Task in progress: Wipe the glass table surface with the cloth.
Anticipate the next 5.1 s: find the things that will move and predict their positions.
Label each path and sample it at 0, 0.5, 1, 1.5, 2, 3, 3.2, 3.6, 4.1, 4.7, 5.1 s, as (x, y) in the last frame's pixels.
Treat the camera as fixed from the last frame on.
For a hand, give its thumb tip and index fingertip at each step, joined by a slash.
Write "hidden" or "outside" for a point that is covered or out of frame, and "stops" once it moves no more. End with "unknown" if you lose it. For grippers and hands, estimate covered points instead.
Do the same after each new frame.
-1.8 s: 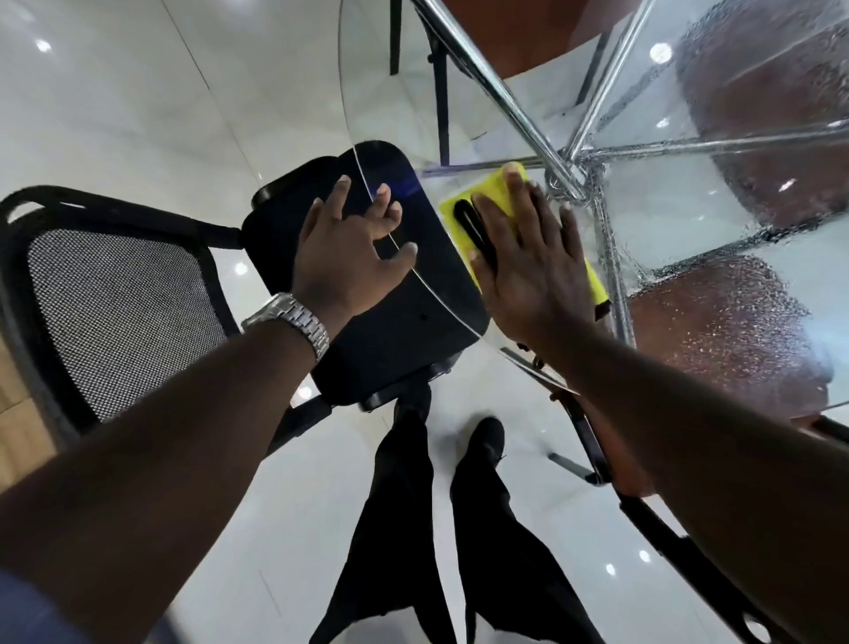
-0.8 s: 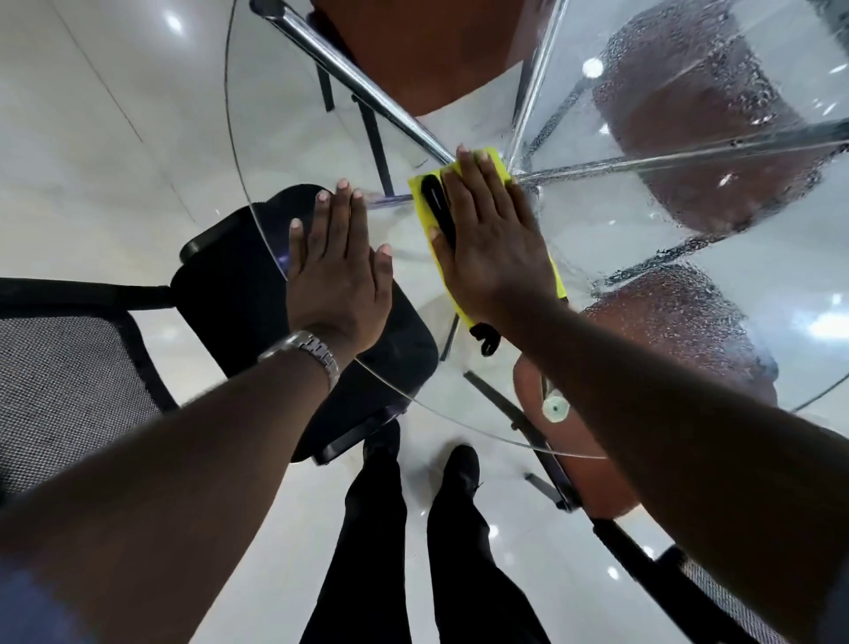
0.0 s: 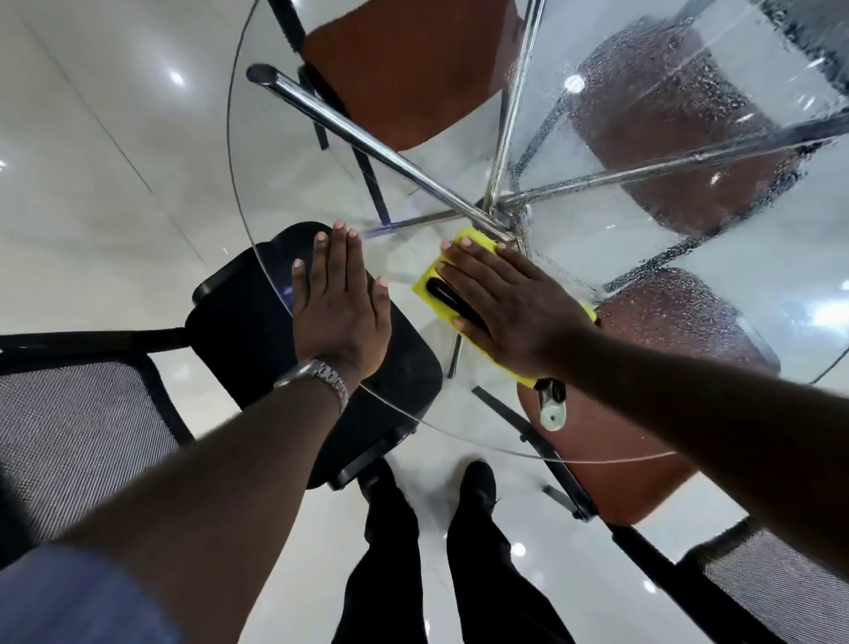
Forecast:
yellow cloth with black trim: (501, 308) (498, 271) (564, 288) (576, 386) (519, 398) (563, 391) (579, 310) (573, 331) (526, 349) (387, 402) (628, 452)
left hand: (370, 279)/(342, 234) (372, 281)/(341, 236) (370, 282)/(341, 237) (370, 282)/(339, 237) (389, 282)/(343, 238) (388, 283)/(341, 238) (390, 284)/(343, 237) (387, 284)/(342, 237) (321, 287)/(318, 246) (304, 282)/(323, 243) (490, 322)/(495, 266)
right hand: (453, 299)/(444, 246) (461, 266)/(460, 215) (540, 260)/(575, 225) (555, 346)/(610, 322) (473, 360)/(510, 317) (534, 338)/(577, 295) (550, 292)/(593, 249) (549, 300)/(591, 256) (508, 308)/(553, 280) (349, 404)/(345, 351) (622, 417)/(675, 401)

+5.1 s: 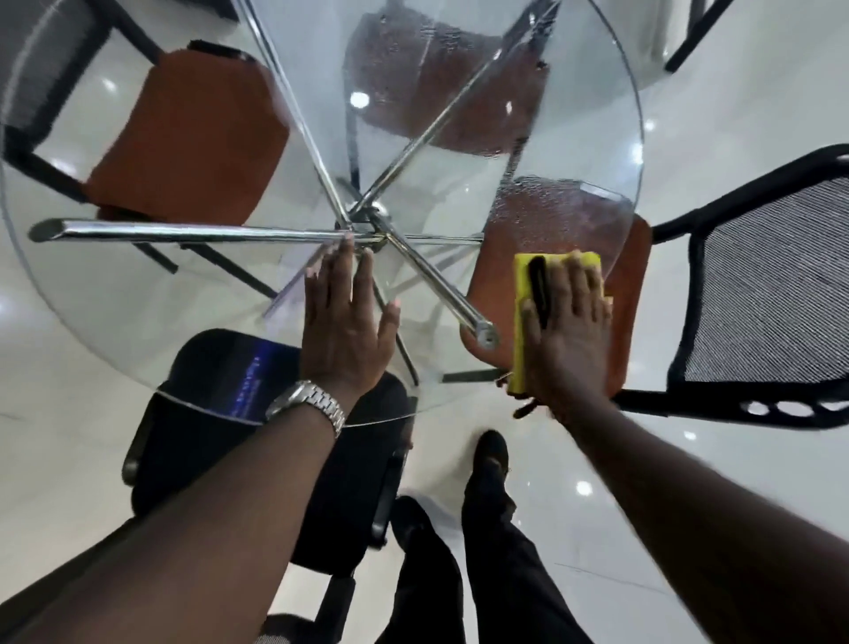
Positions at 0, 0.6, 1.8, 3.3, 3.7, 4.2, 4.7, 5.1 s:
yellow cloth with black trim: (554, 325) (539, 282) (583, 224) (612, 229) (615, 205) (611, 214) (589, 272) (592, 222)
left hand: (385, 302)/(358, 257) (392, 305)/(369, 258) (393, 306)/(371, 258) (501, 267)/(484, 217) stops
right hand: (530, 302)/(558, 264) (501, 261)/(524, 217) (551, 200)/(596, 166) (625, 183)/(653, 184) (633, 169)/(643, 180) (642, 169)/(649, 181) (613, 225)/(641, 228) (558, 205)/(577, 160)

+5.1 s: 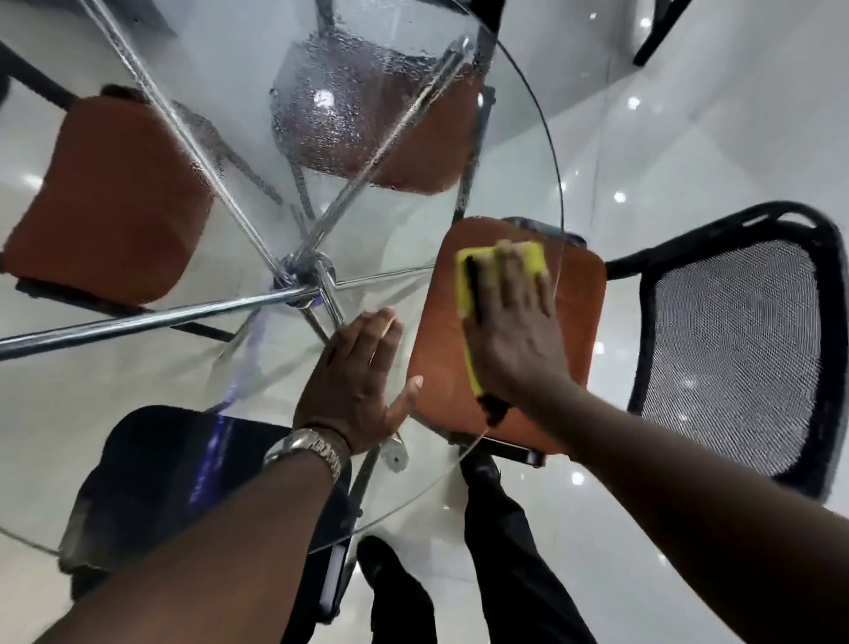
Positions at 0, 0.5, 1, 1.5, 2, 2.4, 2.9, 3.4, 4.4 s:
yellow cloth with black trim: (504, 324) (457, 273) (481, 254) (493, 197) (428, 232) (395, 218) (407, 198) (379, 200) (437, 257)
left hand: (410, 374)/(391, 321) (411, 377)/(394, 321) (411, 376)/(393, 318) (411, 374)/(390, 321) (292, 393)/(256, 358) (292, 394)/(257, 356) (290, 393)/(256, 356) (292, 395)/(258, 356) (352, 263)/(321, 234)
right hand: (467, 307)/(487, 254) (421, 270)/(411, 219) (453, 237)/(438, 189) (455, 174)/(461, 130) (394, 218)/(403, 181) (364, 206)/(370, 163) (368, 175)/(378, 130) (351, 190)/(356, 149) (405, 245)/(393, 196)

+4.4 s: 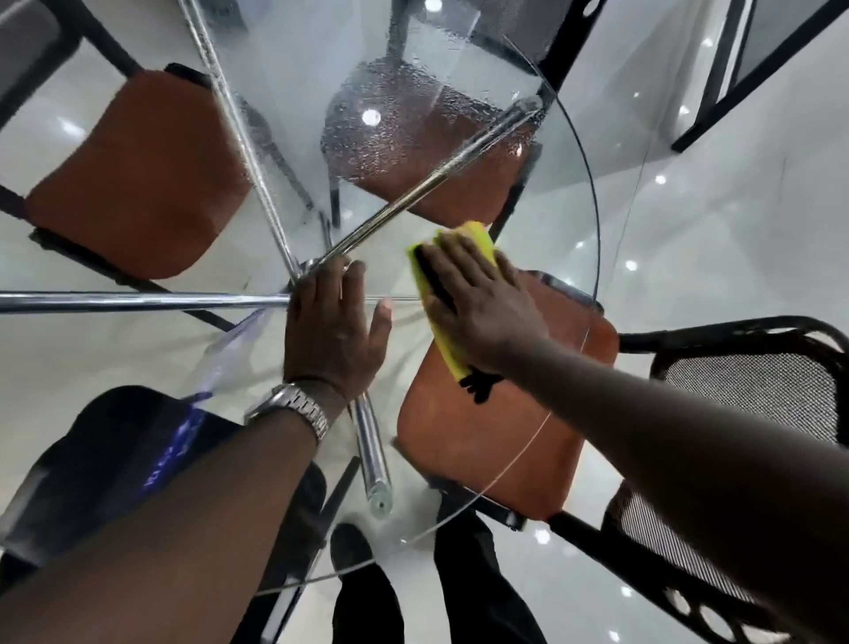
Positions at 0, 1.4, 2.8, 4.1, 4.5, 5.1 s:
yellow cloth with black trim: (467, 304) (577, 252) outside outside outside outside
left hand: (382, 294)/(356, 259) (448, 292)/(432, 248) outside outside outside outside
right hand: (437, 286)/(436, 235) (582, 201)/(606, 196) outside outside outside outside

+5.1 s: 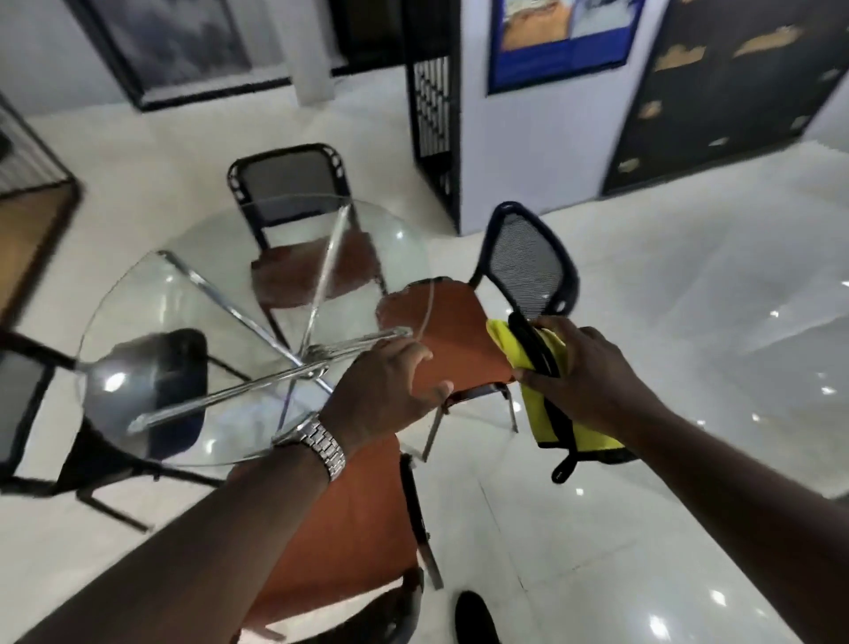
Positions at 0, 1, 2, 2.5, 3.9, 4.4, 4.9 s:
yellow cloth with black trim: (560, 396) (376, 341) (371, 300) (375, 305) (405, 282) (402, 274) (413, 277)
left hand: (450, 387)/(429, 361) (322, 373)/(306, 360) (323, 376)/(306, 362) (328, 372)/(307, 362) (354, 360)/(314, 351) (373, 335)/(347, 318) (373, 333)/(348, 318)
right hand: (519, 373)/(534, 319) (351, 348)/(333, 340) (350, 294)/(345, 275) (357, 304)/(358, 283) (384, 278)/(387, 256) (382, 269)/(386, 249) (393, 268)/(398, 248)

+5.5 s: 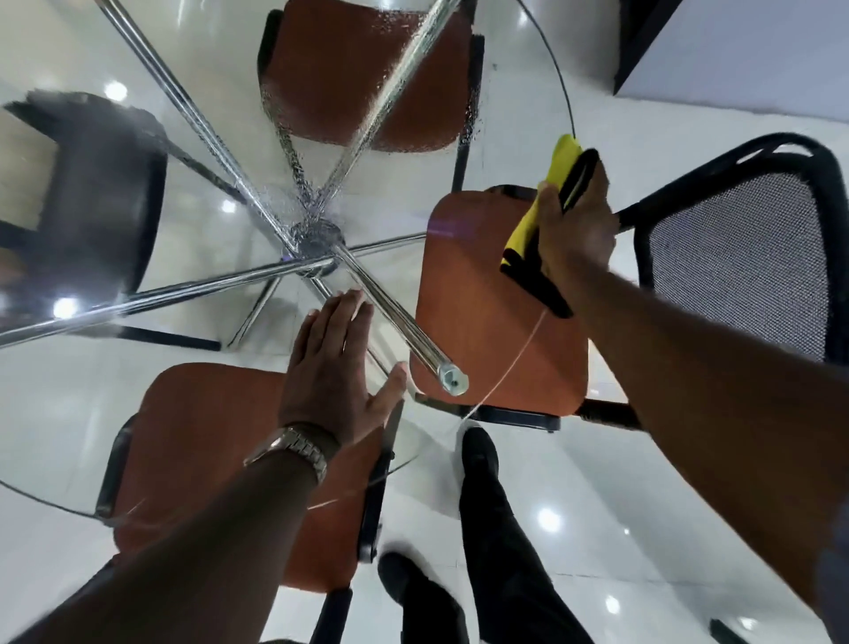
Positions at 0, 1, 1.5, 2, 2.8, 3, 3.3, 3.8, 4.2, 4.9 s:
yellow cloth with black trim: (550, 226) (552, 250) (391, 269) (387, 208) (304, 184) (332, 225) (250, 188) (228, 189) (209, 179) (245, 76)
left hand: (395, 360)/(361, 304) (396, 358)/(362, 301) (322, 331)/(286, 296) (313, 343)/(276, 300) (313, 344)/(275, 299) (314, 344)/(276, 299) (314, 341)/(265, 300) (257, 303)/(205, 273) stops
right hand: (548, 195)/(595, 179) (550, 215)/(586, 202) (347, 273)/(325, 224) (334, 193)/(336, 141) (271, 170)/(261, 118) (283, 216)/(277, 167) (202, 195)/(176, 163) (172, 185)/(135, 137) (168, 192)/(129, 146) (200, 60)/(200, 4)

